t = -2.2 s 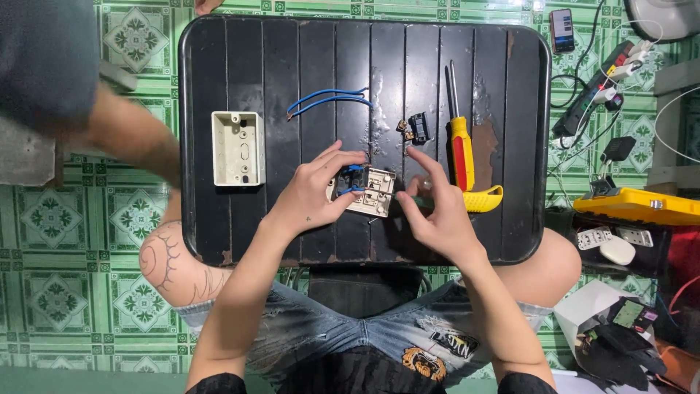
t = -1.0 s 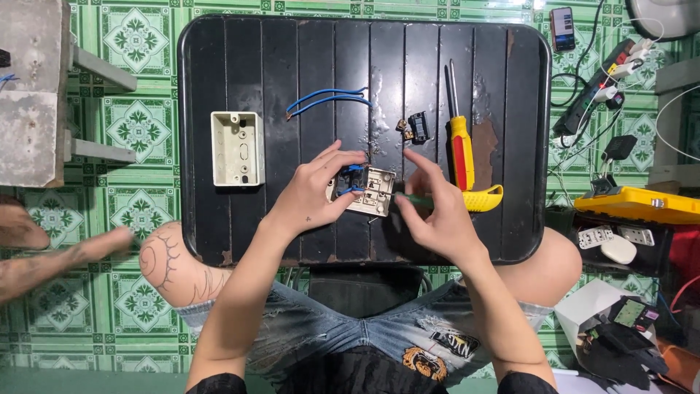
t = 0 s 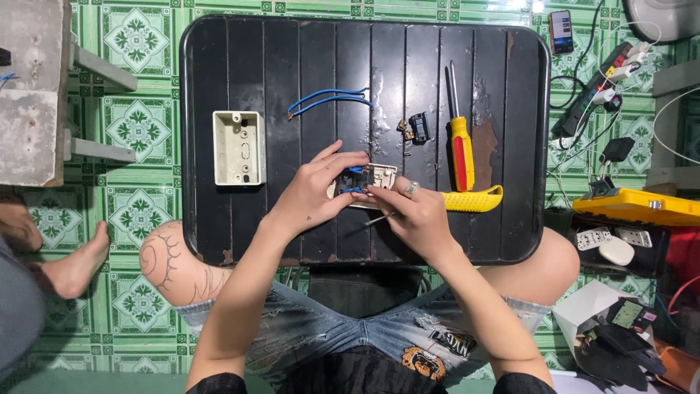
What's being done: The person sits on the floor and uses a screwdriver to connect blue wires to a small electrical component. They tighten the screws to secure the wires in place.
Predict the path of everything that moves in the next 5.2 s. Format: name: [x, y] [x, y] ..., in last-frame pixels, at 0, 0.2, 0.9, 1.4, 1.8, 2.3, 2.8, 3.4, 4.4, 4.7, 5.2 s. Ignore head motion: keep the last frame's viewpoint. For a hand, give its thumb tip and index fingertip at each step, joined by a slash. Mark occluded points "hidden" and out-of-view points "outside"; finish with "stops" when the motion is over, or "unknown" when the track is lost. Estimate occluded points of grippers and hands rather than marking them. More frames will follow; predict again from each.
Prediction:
small green screwdriver: [387, 216] [387, 216] [408, 184] [406, 209] [413, 200] [418, 188] [411, 181] [402, 179] [435, 159] stops
yellow and red screwdriver: [459, 137] [459, 137] [459, 137] [459, 137] [459, 137] [459, 137] [459, 137] [459, 137] [464, 139] [467, 138] [490, 184]
black socket module: [364, 180] [364, 180] [367, 181] [377, 192] [400, 185] [412, 165] [417, 160] stops
left hand: [356, 191]/[368, 161] [357, 193]/[369, 164] [368, 196]/[372, 163] [368, 200]/[370, 177] [366, 196]/[371, 184] [355, 203]/[356, 165] [348, 191]/[346, 175] [358, 193]/[350, 174] [354, 181]/[358, 157] [353, 198]/[365, 161] [355, 184]/[366, 156]
right hand: [376, 195]/[371, 194] [377, 194]/[371, 196] [413, 172]/[415, 161] [378, 203]/[376, 176] [398, 193]/[394, 164] [410, 182]/[416, 150] [412, 191]/[405, 177] [405, 183]/[403, 178] [458, 151]/[469, 145] [466, 164]/[482, 141] [513, 206]/[523, 179]

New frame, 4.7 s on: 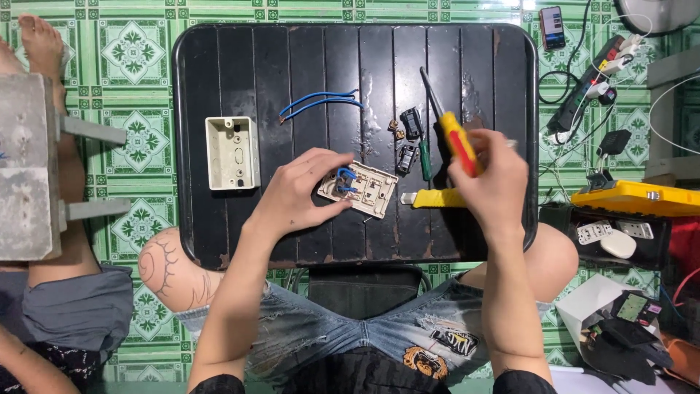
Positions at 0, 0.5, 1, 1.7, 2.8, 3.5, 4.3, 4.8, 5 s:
cream socket faceplate with blue wires: [359, 187] [357, 193] [355, 195] [356, 197] [368, 186] stops
small green screwdriver: [424, 155] [424, 155] [424, 155] [440, 145] [388, 186] [390, 184] stops
yellow and red screwdriver: [455, 134] [473, 176] [457, 129] [446, 133] stops
left hand: [345, 197]/[354, 160] [346, 183]/[356, 154] [344, 185]/[354, 151] [345, 199]/[352, 173] [355, 193]/[356, 165] [351, 192]/[355, 164] [357, 194]/[363, 169] [350, 194]/[361, 168] [346, 194]/[362, 168]
right hand: [456, 159]/[470, 135] [498, 196]/[508, 170] [456, 151]/[458, 154] [446, 152]/[451, 149] [398, 190]/[395, 194] [406, 187]/[403, 189] [416, 180]/[400, 173] [414, 180]/[417, 143] [412, 187]/[416, 147]

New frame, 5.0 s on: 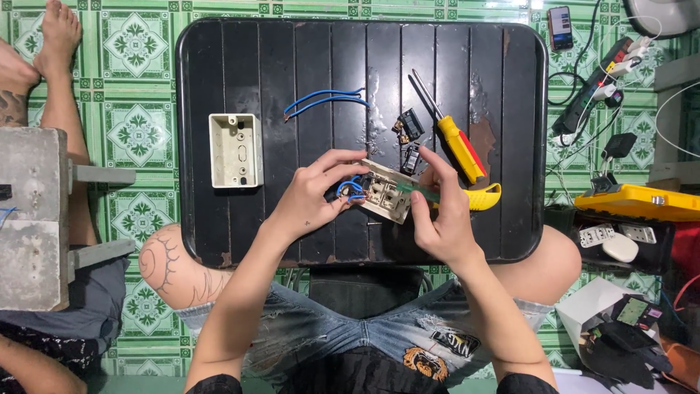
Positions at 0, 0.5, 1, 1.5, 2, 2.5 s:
right hand: [419, 190]/[424, 150] [431, 183]/[435, 147] [423, 183]/[437, 142] stops

